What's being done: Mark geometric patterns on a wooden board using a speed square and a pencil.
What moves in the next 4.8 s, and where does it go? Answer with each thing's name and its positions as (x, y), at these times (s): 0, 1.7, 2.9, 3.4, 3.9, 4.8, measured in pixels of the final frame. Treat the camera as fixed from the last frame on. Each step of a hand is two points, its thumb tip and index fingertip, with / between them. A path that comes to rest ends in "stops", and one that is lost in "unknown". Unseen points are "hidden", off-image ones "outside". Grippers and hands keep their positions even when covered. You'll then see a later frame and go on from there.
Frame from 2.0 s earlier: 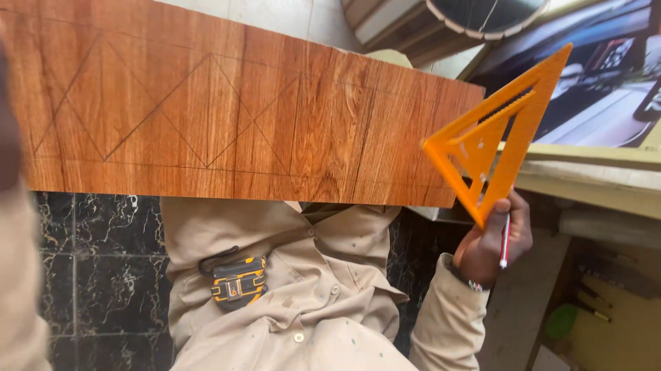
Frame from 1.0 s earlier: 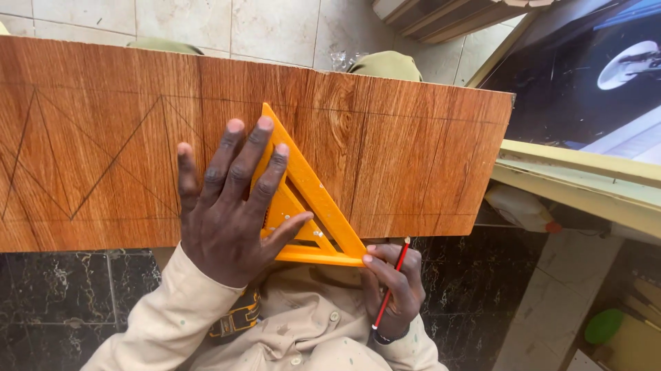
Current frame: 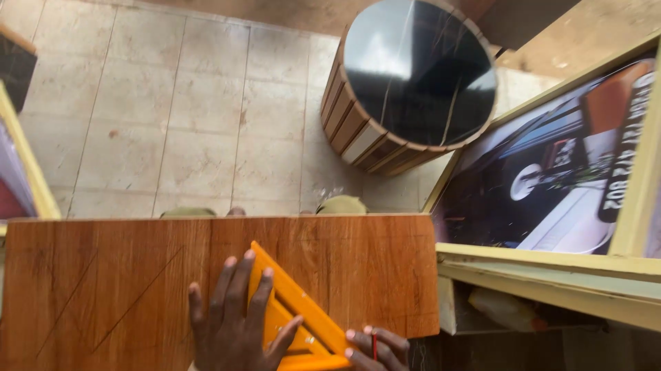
orange speed square: (288, 326) (290, 328) (281, 309) (286, 303) (289, 299) (290, 310)
red pencil: (374, 348) (378, 349) (376, 364) (382, 357) (381, 329) (314, 268)
left hand: (303, 316)/(268, 270) (300, 322)/(264, 277) (328, 326)/(268, 266) stops
right hand: (355, 365)/(349, 349) outside/(350, 364) (358, 354)/(348, 353) (358, 367)/(356, 342) (353, 322)/(352, 320) (281, 268)/(282, 265)

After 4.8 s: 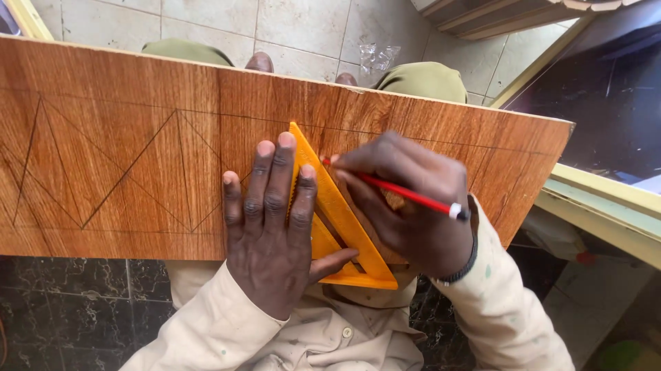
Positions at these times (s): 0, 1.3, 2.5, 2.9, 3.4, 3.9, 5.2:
orange speed square: (327, 225) (330, 220) (323, 208) (328, 198) (331, 208) (327, 224) (362, 173)
red pencil: (393, 188) (381, 166) (443, 280) (442, 272) (425, 242) (498, 315) (417, 190)
left hand: (371, 247)/(305, 171) (380, 245)/(307, 164) (374, 246)/(304, 158) (377, 241)/(310, 151) (378, 242)/(313, 158) (384, 253)/(306, 164) (308, 280)/(324, 238)
right hand: (337, 177)/(339, 171) (326, 149)/(321, 141) (404, 257)/(401, 245) (407, 252)/(402, 240) (384, 223)/(381, 212) (466, 303)/(453, 277) (381, 197)/(421, 142)

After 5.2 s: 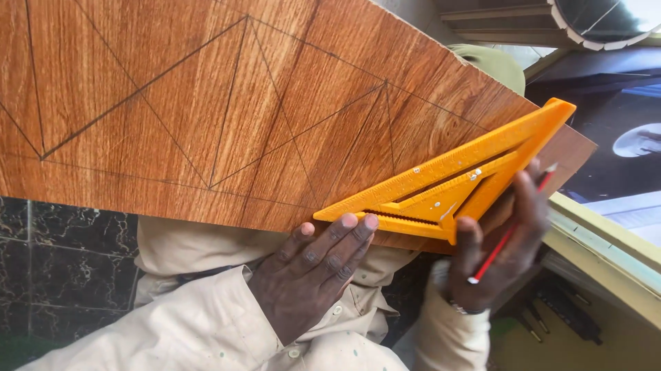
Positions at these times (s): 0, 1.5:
orange speed square: (451, 185) (431, 174)
red pencil: (512, 225) (468, 226)
left hand: (343, 272)/(374, 233) (340, 266)/(356, 218)
right hand: (473, 219)/(526, 179) (458, 209)/(496, 185)

